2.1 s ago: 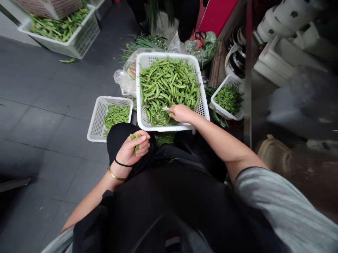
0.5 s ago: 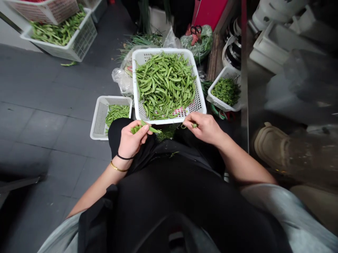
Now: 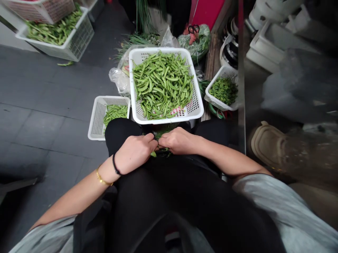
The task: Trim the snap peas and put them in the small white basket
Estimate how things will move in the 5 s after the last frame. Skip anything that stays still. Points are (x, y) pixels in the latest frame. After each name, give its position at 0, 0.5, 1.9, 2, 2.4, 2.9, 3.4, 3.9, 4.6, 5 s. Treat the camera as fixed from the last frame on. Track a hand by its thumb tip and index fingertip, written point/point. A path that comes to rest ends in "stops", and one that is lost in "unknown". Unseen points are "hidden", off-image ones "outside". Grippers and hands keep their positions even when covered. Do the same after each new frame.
bunch of snap peas: (124, 129) (116, 129) (145, 144) (150, 144) (126, 131) (138, 126) (147, 123) (147, 129) (154, 146) (150, 131)
green snap pea pod: (154, 153) (119, 131) hidden hidden hidden hidden hidden hidden hidden hidden
green snap pea pod: (185, 132) (180, 137) (154, 151) (158, 153) (140, 136) hidden hidden hidden hidden hidden
green snap pea pod: hidden hidden hidden hidden hidden hidden (161, 126) (160, 131) (167, 142) (161, 137)
left hand: (157, 149)/(155, 151) (122, 119)/(126, 126) (160, 146)/(156, 151) (163, 149)/(159, 151) (138, 130)/(141, 131) (150, 124)/(151, 127) (160, 122)/(159, 124) (157, 122)/(154, 128) (161, 147)/(162, 150) (162, 133)/(159, 132)
right hand: (165, 144)/(166, 147) (169, 145)/(165, 132) (164, 142)/(164, 139) (162, 145)/(167, 148) (179, 142)/(176, 140) (176, 112)/(175, 113) (162, 132)/(165, 132) (168, 125)/(170, 130) (165, 136)/(169, 140) (162, 128)/(164, 134)

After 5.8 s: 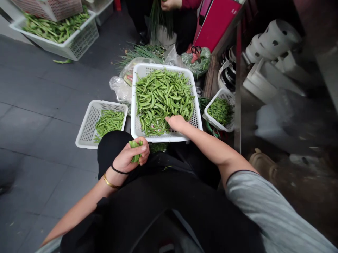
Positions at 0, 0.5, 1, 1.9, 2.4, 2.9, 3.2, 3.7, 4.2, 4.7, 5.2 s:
bunch of snap peas: (136, 150) (145, 149) (150, 174) (149, 163) (139, 157) (141, 170) (142, 172) (137, 164) (138, 161) (140, 159) (144, 184)
green snap pea pod: hidden (158, 149) (156, 190) (155, 172) (156, 157) (151, 180) (151, 185) (152, 169) (151, 167) (156, 159) (157, 176)
left hand: (148, 148)/(144, 149) (158, 150)/(156, 146) (162, 181)/(162, 181) (164, 168)/(159, 164) (153, 155)/(153, 148) (155, 170)/(157, 168) (158, 174)/(158, 171) (152, 160)/(154, 156) (156, 160)/(154, 157) (152, 155)/(153, 153) (160, 181)/(163, 177)
right hand: (172, 122)/(167, 119) (159, 156)/(162, 155) (165, 177)/(172, 180) (157, 181)/(164, 179) (161, 166)/(166, 166) (159, 164)/(158, 164) (162, 169)/(166, 172) (176, 166)/(181, 171) (153, 176)/(155, 175) (164, 161)/(168, 166) (164, 175)/(168, 180)

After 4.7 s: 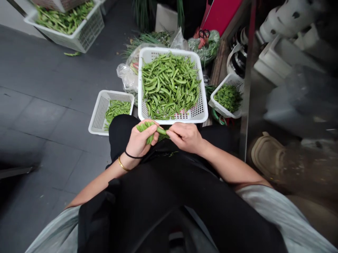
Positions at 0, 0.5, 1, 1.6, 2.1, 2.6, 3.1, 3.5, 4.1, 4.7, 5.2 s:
bunch of snap peas: (146, 130) (150, 148) (138, 135) (142, 128) (138, 124) (153, 106) (156, 126) (147, 127) (156, 149) (128, 122) (154, 131)
green snap pea pod: (161, 131) (162, 143) (143, 134) hidden hidden hidden hidden hidden hidden hidden hidden
green snap pea pod: hidden hidden hidden hidden hidden (165, 112) (165, 140) (161, 133) (165, 142) (140, 124) hidden
green snap pea pod: hidden hidden hidden hidden hidden (180, 96) (184, 125) (194, 142) (176, 143) (187, 137) (167, 129)
left hand: (157, 126)/(158, 126) (164, 148)/(167, 143) (143, 129)/(150, 123) (156, 127)/(150, 128) (154, 125)/(152, 122) (169, 108)/(164, 109) (171, 133)/(166, 130) (163, 125)/(157, 125) (165, 146)/(171, 136) (142, 117)/(137, 119) (170, 134)/(167, 130)
right hand: (168, 132)/(172, 139) (168, 141)/(171, 148) (189, 137)/(191, 137) (179, 113)/(182, 113) (174, 119)/(179, 121) (174, 104)/(179, 108) (172, 127)/(175, 130) (184, 141)/(185, 144) (177, 144)/(182, 147) (177, 142)/(178, 140) (162, 134)/(156, 126)

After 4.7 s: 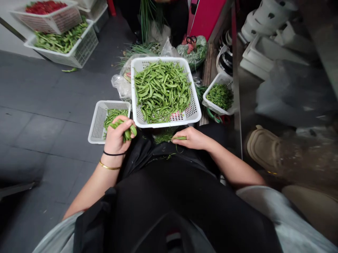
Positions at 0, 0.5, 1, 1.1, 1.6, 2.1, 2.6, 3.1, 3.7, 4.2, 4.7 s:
bunch of snap peas: (121, 129) (147, 135) (146, 139) (145, 138) (147, 144) (139, 136) (140, 148) (117, 128) hidden hidden hidden
green snap pea pod: (181, 138) (160, 131) (163, 142) (159, 145) (158, 149) (154, 135) (156, 142) (128, 123) hidden hidden hidden
green snap pea pod: hidden hidden hidden hidden hidden hidden hidden hidden hidden (158, 120) (164, 126)
left hand: (134, 123)/(130, 125) (163, 136)/(159, 133) (161, 144)/(162, 138) (159, 140)/(158, 139) (161, 143)/(158, 142) (151, 131)/(150, 132) (152, 144)/(154, 138) (126, 122)/(123, 126) (103, 103)/(101, 100) (159, 115)/(159, 117) (163, 118)/(164, 123)
right hand: (172, 144)/(173, 141) (156, 137)/(150, 130) (160, 139)/(163, 148) (158, 139)/(159, 148) (161, 141)/(162, 140) (177, 128)/(177, 133) (162, 146)/(167, 147) (177, 138)/(175, 139) (167, 112)/(165, 113) (161, 122)/(164, 124) (163, 118)/(166, 124)

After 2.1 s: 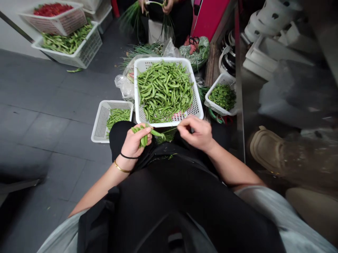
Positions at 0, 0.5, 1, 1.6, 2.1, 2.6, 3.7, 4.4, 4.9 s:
bunch of snap peas: (142, 135) (142, 147) (120, 126) hidden hidden hidden hidden hidden hidden
green snap pea pod: (156, 134) (158, 141) (130, 121) hidden hidden hidden hidden hidden hidden
green snap pea pod: hidden hidden hidden hidden (160, 119) (166, 126) (143, 122) hidden hidden
left hand: (153, 130)/(152, 131) (154, 143)/(156, 137) (129, 121)/(125, 125) (106, 103)/(104, 99) (161, 114)/(161, 116) (165, 117)/(166, 123) (147, 119)/(147, 121) (152, 119)/(155, 123) (162, 129)/(163, 135)
right hand: (179, 127)/(179, 132) (164, 145)/(168, 146) (179, 137)/(176, 138) (169, 112)/(167, 113) (163, 121)/(166, 124) (165, 118)/(168, 123) (179, 134)/(177, 133) (169, 112)/(171, 113) (164, 126)/(167, 127)

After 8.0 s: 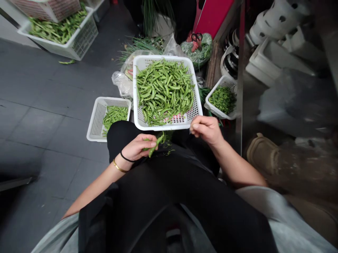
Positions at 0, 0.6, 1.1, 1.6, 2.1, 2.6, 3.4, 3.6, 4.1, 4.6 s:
green snap pea pod: (156, 144) (160, 140) (136, 132) hidden hidden hidden hidden hidden hidden hidden
green snap pea pod: hidden hidden hidden (168, 118) (155, 150) (153, 133) (150, 141) (131, 132) hidden hidden
bunch of snap peas: (147, 145) (150, 144) (133, 132) (149, 140) (146, 147) (140, 138) (138, 132) (127, 132) (135, 133) (145, 140)
left hand: (158, 144)/(157, 148) (163, 146)/(162, 147) (135, 125)/(142, 126) (158, 131)/(161, 133) (159, 143)/(157, 148) (152, 131)/(152, 134) (151, 131)/(150, 133) (134, 122)/(134, 126) (148, 127)/(148, 130) (159, 138)/(157, 138)
right hand: (190, 126)/(189, 132) (167, 141)/(166, 146) (178, 121)/(181, 119) (175, 122)/(175, 125) (162, 134)/(163, 136) (176, 126)/(177, 131) (170, 140)/(168, 142) (179, 148)/(178, 143) (173, 113)/(172, 114) (168, 137)/(164, 136)

